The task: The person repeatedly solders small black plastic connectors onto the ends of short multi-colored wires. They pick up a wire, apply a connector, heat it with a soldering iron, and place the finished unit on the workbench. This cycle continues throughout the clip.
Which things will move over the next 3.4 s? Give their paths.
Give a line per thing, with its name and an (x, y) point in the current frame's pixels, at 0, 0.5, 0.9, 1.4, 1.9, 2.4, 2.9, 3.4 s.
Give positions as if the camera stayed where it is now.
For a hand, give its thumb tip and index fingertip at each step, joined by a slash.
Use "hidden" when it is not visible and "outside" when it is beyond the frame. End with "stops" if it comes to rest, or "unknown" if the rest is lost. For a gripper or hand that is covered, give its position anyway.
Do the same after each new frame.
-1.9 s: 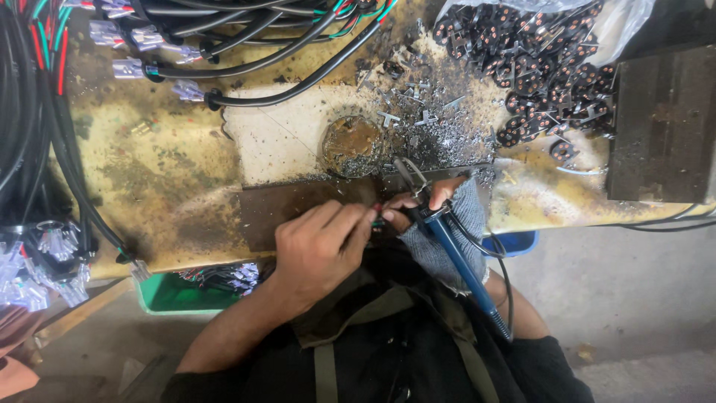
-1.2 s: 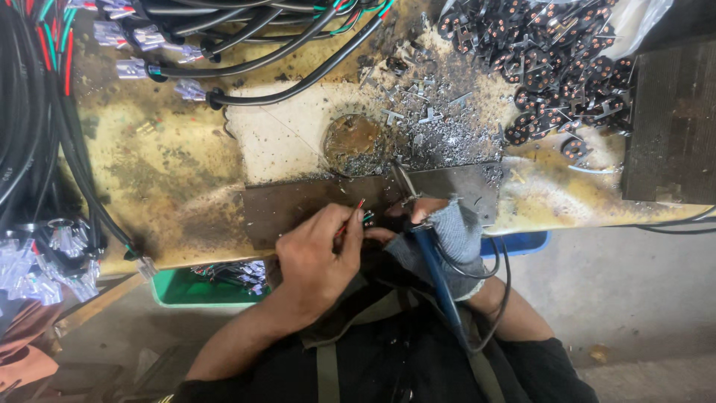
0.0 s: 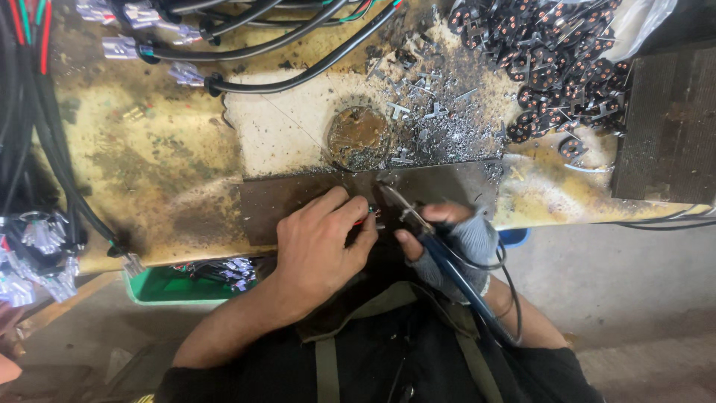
blue soldering iron: (441, 257) (444, 293) (465, 279) (458, 280) (467, 271) (434, 285) (540, 148) hidden
right hand: (404, 236)/(431, 214) (410, 243)/(415, 239) (434, 243)/(434, 249) (420, 252)/(429, 242) (421, 241)/(432, 231) (419, 248)/(414, 236) (521, 102)/(553, 84) unknown

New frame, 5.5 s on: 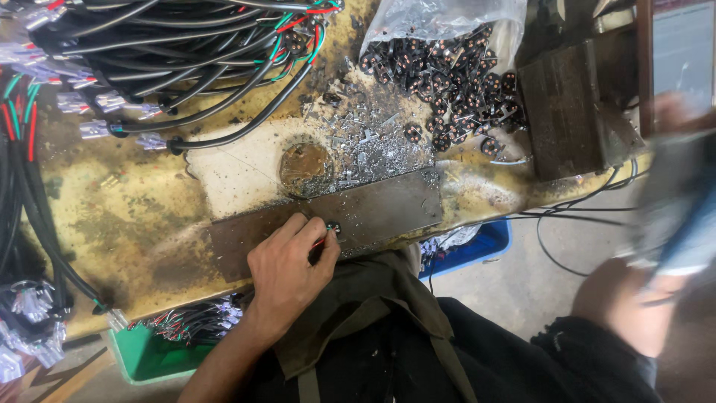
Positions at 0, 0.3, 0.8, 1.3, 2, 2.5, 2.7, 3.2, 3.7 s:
blue soldering iron: (694, 224) (443, 173) (455, 159) (457, 153) (428, 231) (419, 235) (430, 242) (440, 206) (382, 249)
short black cable with colored wires: (318, 246) (320, 247) (319, 247) (320, 246) (322, 241) (322, 240) (322, 242) (329, 241) (296, 233)
left hand: (333, 233)/(320, 240) (334, 233)/(321, 240) (334, 234)/(321, 240) (334, 233)/(321, 240) (335, 230)/(326, 232) (337, 226)/(326, 231) (337, 227)/(326, 232) (340, 230)/(329, 233) (315, 230)/(297, 231)
right hand: (703, 100)/(689, 92) (437, 144)/(445, 138) (437, 133)/(456, 116) (442, 121)/(460, 109) (385, 216)/(409, 189) (401, 215)/(394, 198) (420, 204)/(404, 183) (416, 192)/(420, 150) (356, 223)/(360, 217)

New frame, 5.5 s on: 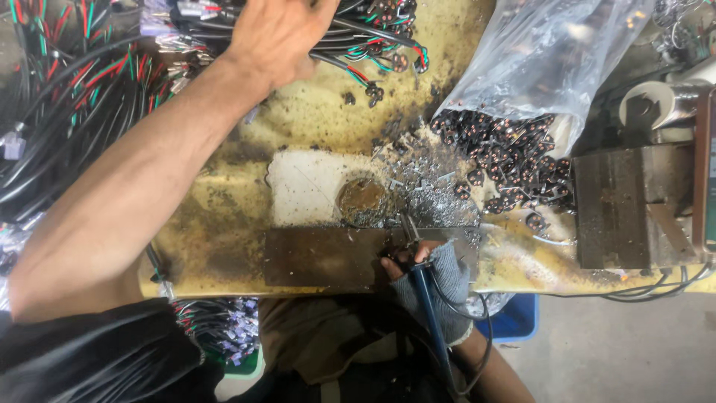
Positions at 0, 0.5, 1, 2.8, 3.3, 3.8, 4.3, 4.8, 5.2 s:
blue soldering iron: (426, 300) (438, 304) (432, 299) (424, 292) (427, 289) (428, 291) (461, 288) (453, 294) (449, 290)
short black cable with colored wires: hidden hidden hidden hidden hidden hidden (380, 301) (388, 273) (353, 274)
bunch of black cables with round connectors: hidden hidden (311, 26) (300, 51) stops
pile of black cables with bare colored wires: (62, 134) (62, 134) (62, 134) (62, 134) (57, 177) (73, 173) (106, 182) stops
right hand: (385, 265)/(411, 256) (401, 267)/(431, 269) (393, 260)/(419, 255) (388, 255)/(413, 249) (392, 250)/(420, 246) (392, 252)/(419, 246) (427, 271)/(445, 252) (397, 279)/(402, 270) (395, 269)/(421, 255)

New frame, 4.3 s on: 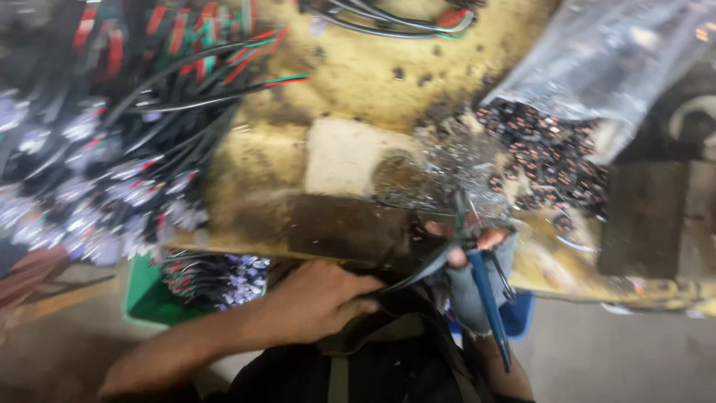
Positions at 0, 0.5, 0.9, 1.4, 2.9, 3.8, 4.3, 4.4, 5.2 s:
blue soldering iron: (482, 282) (469, 287) (468, 282) (463, 286) (432, 291) (468, 334) (479, 335) (453, 346) (463, 332)
short black cable with colored wires: (403, 283) (408, 258) (376, 254) (384, 261) (360, 250) (382, 254) (380, 254) stops
small round black connector: hidden (413, 235) (413, 235) (413, 235) (393, 244) (400, 249) stops
left hand: (374, 298)/(382, 279) (408, 277)/(392, 275) (395, 251)/(390, 240) (400, 260)/(394, 253) (387, 248)/(379, 241) (401, 252)/(390, 247) stops
right hand: (450, 261)/(469, 245) (414, 265)/(420, 257) (415, 256)/(444, 245) (411, 258)/(438, 251) (396, 266)/(417, 256) (441, 286)/(440, 289) (442, 291)/(442, 301) (438, 298)/(438, 311) (436, 286)/(441, 294)

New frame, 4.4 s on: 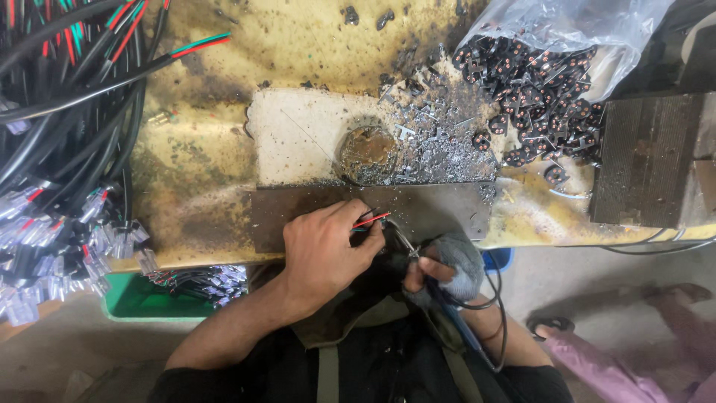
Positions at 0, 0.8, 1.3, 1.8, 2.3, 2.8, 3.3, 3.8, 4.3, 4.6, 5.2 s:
blue soldering iron: (443, 300) (453, 291) (433, 245) (421, 253) (432, 254) (438, 247) (441, 246) (418, 268) (420, 268) (423, 273) (449, 306)
short black cable with colored wires: (357, 229) (352, 230) (351, 222) (348, 222) (370, 229) (358, 230) (329, 189) (347, 239) (353, 235) (361, 231) (367, 234)
small round black connector: (379, 222) (379, 221) (381, 214) hidden hidden hidden (357, 193) (375, 226) stops
left hand: (379, 227)/(366, 220) (376, 226)/(364, 220) (374, 223)/(358, 218) (371, 226)/(360, 212) (367, 227)/(364, 221) (369, 232)/(365, 225) (347, 177)/(333, 182) (368, 229)/(364, 228) (365, 241)/(357, 237) (366, 231)/(357, 224) (375, 233)/(361, 230)
right hand: (424, 256)/(425, 268) (422, 248)/(427, 256) (404, 221)/(415, 217) (436, 208)/(410, 217) (375, 236)/(398, 217) (379, 226)/(412, 206) (391, 222)/(430, 199) (373, 245)/(402, 227) (383, 242)/(390, 239) (407, 226)/(406, 217) (414, 258)/(419, 258)

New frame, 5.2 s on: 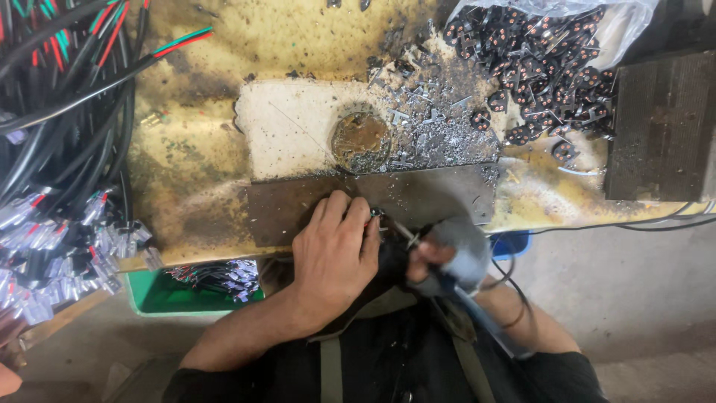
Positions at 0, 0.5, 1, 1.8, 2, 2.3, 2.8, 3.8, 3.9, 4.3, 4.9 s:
blue soldering iron: (459, 293) (472, 279) (449, 297) (457, 294) (449, 294) (462, 286) (528, 205) (441, 238) (441, 242) (460, 239) (431, 243)
small round black connector: hidden hidden hidden hidden hidden hidden (488, 166) hidden hidden hidden (391, 196)
left hand: (377, 223)/(362, 220) (379, 224)/(366, 216) (380, 225)/(369, 216) (377, 222)/(366, 217) (378, 220)/(365, 215) (378, 221)/(365, 216) (378, 214)/(364, 214) (375, 211)/(362, 213) (376, 211)/(362, 212) (376, 213)/(365, 211) (371, 218)/(352, 204)
right hand: (420, 246)/(426, 246) (428, 244)/(435, 250) (435, 256)/(439, 257) (433, 253)/(436, 256) (422, 253)/(428, 262) (417, 249)/(422, 255) (499, 160)/(508, 150) (445, 205)/(439, 180) (445, 206)/(441, 184) (408, 207)/(445, 182) (392, 208)/(417, 193)

